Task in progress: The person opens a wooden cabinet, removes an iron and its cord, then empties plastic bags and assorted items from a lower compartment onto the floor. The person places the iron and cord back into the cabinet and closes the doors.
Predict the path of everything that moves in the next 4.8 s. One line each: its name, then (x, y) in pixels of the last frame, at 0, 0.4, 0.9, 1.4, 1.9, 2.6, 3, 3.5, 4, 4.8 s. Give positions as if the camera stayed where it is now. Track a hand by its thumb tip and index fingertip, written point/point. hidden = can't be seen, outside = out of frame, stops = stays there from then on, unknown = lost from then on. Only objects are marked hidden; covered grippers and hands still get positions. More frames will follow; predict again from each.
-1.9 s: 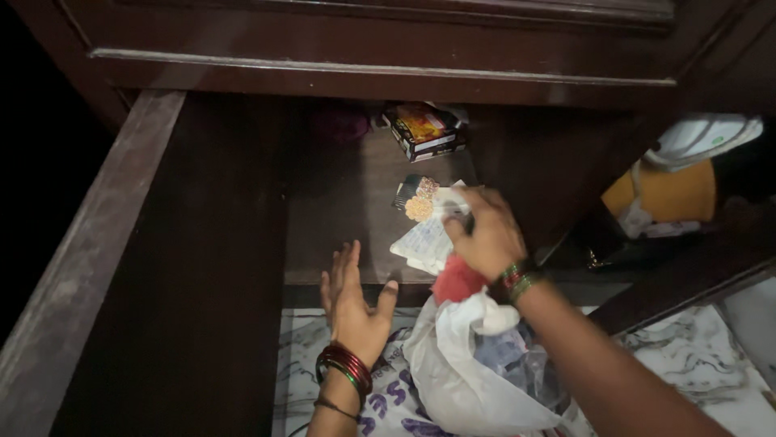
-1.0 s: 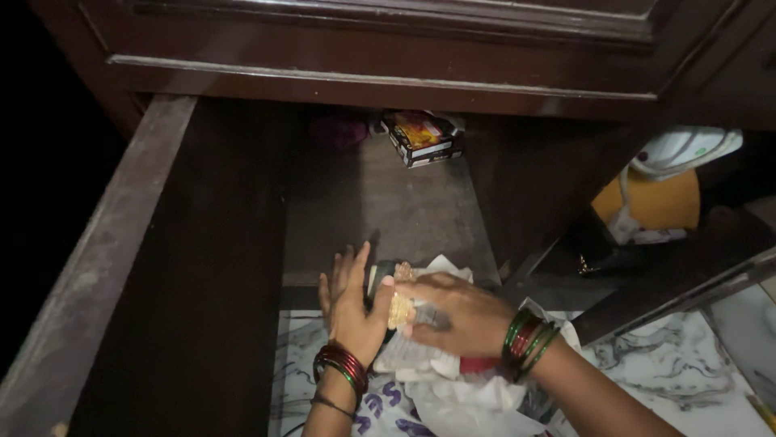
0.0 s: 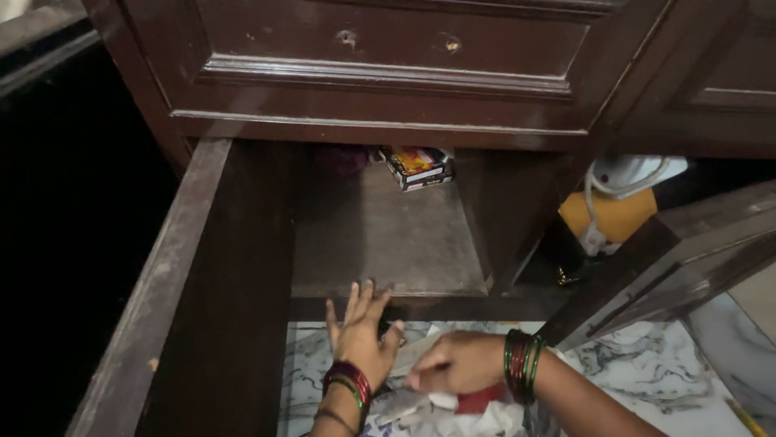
folded white paper with handwriting: (412, 358) (409, 336) (409, 336) (409, 336) (409, 336) (409, 336) (409, 336) hidden hidden hidden
black and orange carton: (418, 164) (418, 164) (418, 164) (418, 164) (433, 173) (426, 181) (424, 201) (409, 210) (420, 213) (428, 224)
black and orange carton: (426, 182) (426, 182) (426, 182) (426, 182) (428, 188) (431, 196) (412, 185) (394, 196) (391, 201) hidden
left hand: (397, 326)/(389, 292) (382, 271)/(350, 237) (416, 232)/(382, 201) (429, 192)/(383, 169) (424, 173)/(402, 173) (408, 185)/(403, 184) (374, 194)/(342, 178) (376, 206)/(352, 171) (355, 163)/(354, 162) (381, 174)/(375, 167)
right hand: (413, 387)/(428, 391) (418, 280)/(426, 246) (417, 265)/(418, 237) (416, 263)/(419, 237) (418, 261)/(417, 232) (414, 256)/(415, 231) (421, 258)/(428, 247) (421, 206)/(433, 172) (416, 186)/(419, 195) (423, 179)/(435, 182)

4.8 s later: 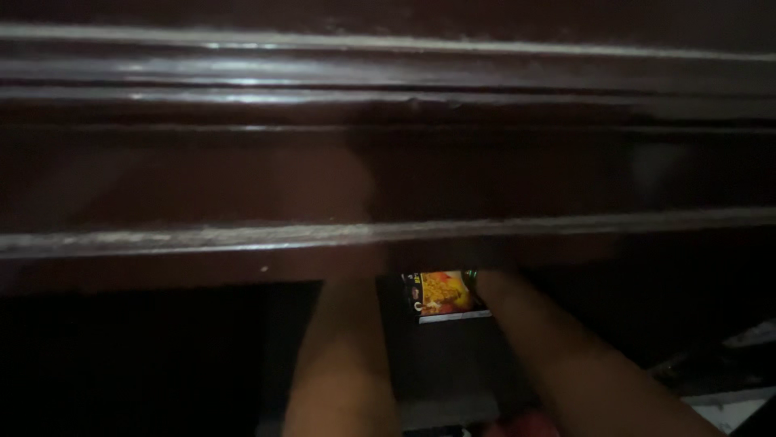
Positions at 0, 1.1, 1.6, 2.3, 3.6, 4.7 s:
black and orange carton: (446, 295) (454, 428) outside outside outside outside
magenta pouch: hidden (320, 265) (320, 315) (323, 377) outside outside
white paper slip: hidden (436, 291) (461, 358) (495, 431) outside outside
black power cord with plug: hidden (390, 264) (396, 327) (409, 409) outside outside
left hand: (371, 210)/(362, 199) (372, 315)/(371, 293) (389, 388)/(383, 350) outside/(403, 430) outside outside
right hand: (428, 218)/(442, 216) (410, 362)/(417, 324) outside/(441, 397) outside outside outside/(490, 436)

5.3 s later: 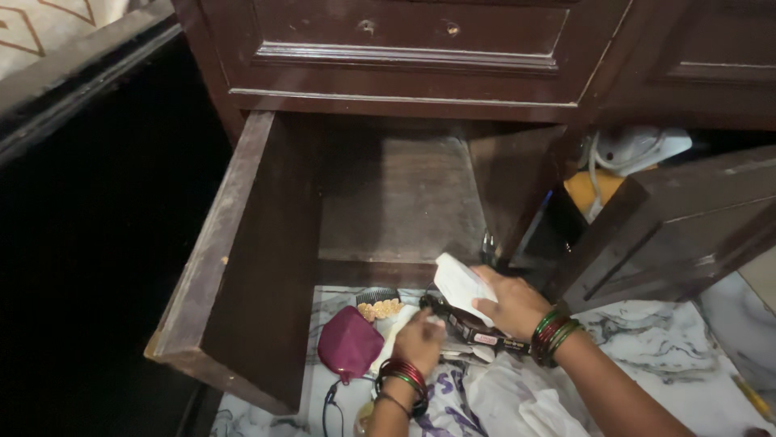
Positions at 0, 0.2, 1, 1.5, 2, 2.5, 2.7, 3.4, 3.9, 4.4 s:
white paper slip: (464, 288) (457, 287) (468, 237) (444, 243) (459, 187) (405, 236) (411, 247) (466, 192) (407, 186) (381, 179)
left hand: (444, 324)/(432, 309) (437, 301)/(425, 284) (404, 257)/(395, 238) (393, 251)/(374, 232) (386, 245)/(369, 226) (369, 242)/(352, 224) (399, 244)/(381, 231) (395, 250)/(372, 228) (377, 238)/(347, 223) (378, 246)/(348, 229)
right hand: (474, 301)/(472, 269) (463, 286)/(463, 284) (468, 248)/(478, 215) (459, 260)/(454, 243) (467, 198)/(469, 184) (414, 245)/(407, 223) (409, 252)/(407, 230) (479, 219)/(470, 183) (421, 208)/(405, 188) (403, 199)/(388, 186)

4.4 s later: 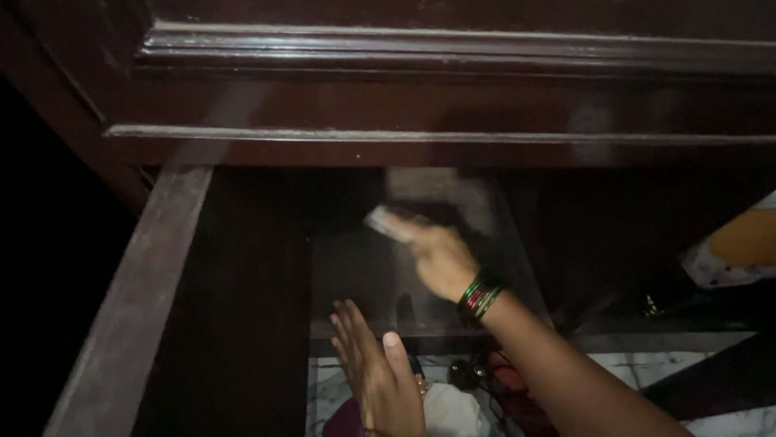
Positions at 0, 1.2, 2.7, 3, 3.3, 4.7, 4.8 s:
white paper slip: (386, 221) (369, 251) outside outside outside outside outside
left hand: (388, 334)/(342, 305) (370, 328)/(339, 305) (372, 337)/(349, 307) (406, 352)/(370, 316) (419, 376)/(386, 330) outside/(366, 405) outside/(370, 417)
right hand: (417, 249)/(395, 230) (398, 299)/(396, 300) outside/(452, 424) outside outside outside outside

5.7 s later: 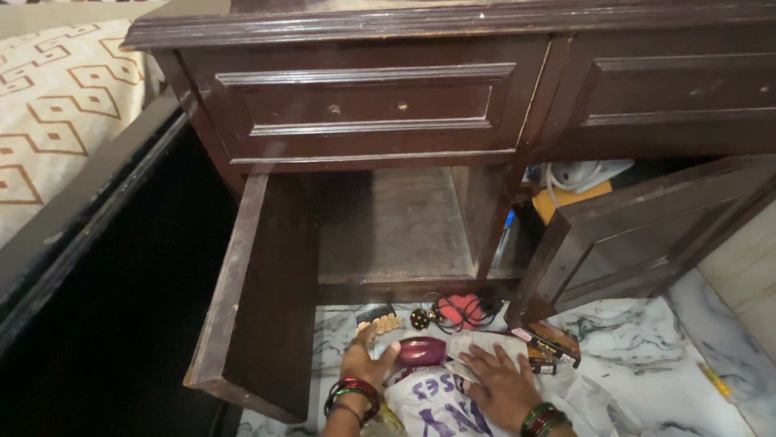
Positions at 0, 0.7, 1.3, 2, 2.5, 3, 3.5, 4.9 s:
magenta pouch: (418, 352) (424, 342) (439, 309) (447, 251) (450, 224) (444, 198) (444, 190) hidden
left hand: (394, 345)/(370, 325) (417, 359)/(408, 352) (410, 295)/(414, 293) (426, 289)/(417, 258) (423, 265)/(409, 241) (418, 245)/(405, 222) (420, 241)/(404, 217) (422, 224)/(409, 200)
right hand: (466, 389)/(462, 354) (466, 372)/(464, 339) (444, 323)/(453, 296) (461, 260)/(463, 254) (444, 263)/(446, 243) (441, 239)/(446, 212) (440, 222)/(448, 191) (433, 194)/(443, 182)

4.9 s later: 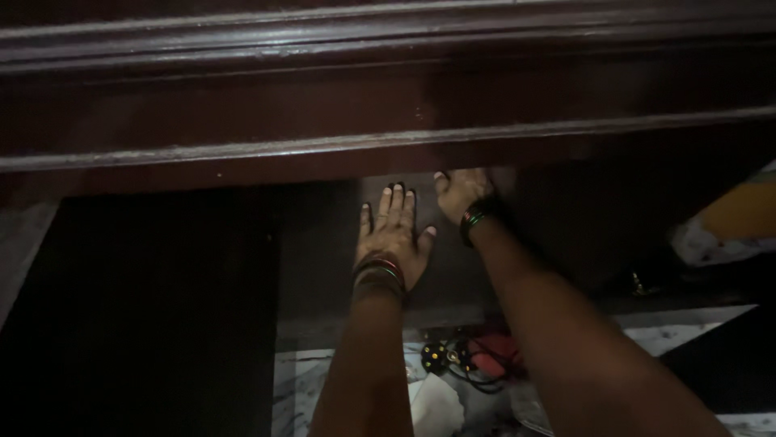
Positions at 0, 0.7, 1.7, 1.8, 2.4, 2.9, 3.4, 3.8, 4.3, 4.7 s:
left hand: (430, 230)/(407, 192) (415, 298)/(391, 256) outside/(384, 429) outside outside outside outside outside outside outside
right hand: (441, 178)/(455, 160) (443, 285)/(455, 246) outside/(477, 420) outside outside outside outside outside outside outside

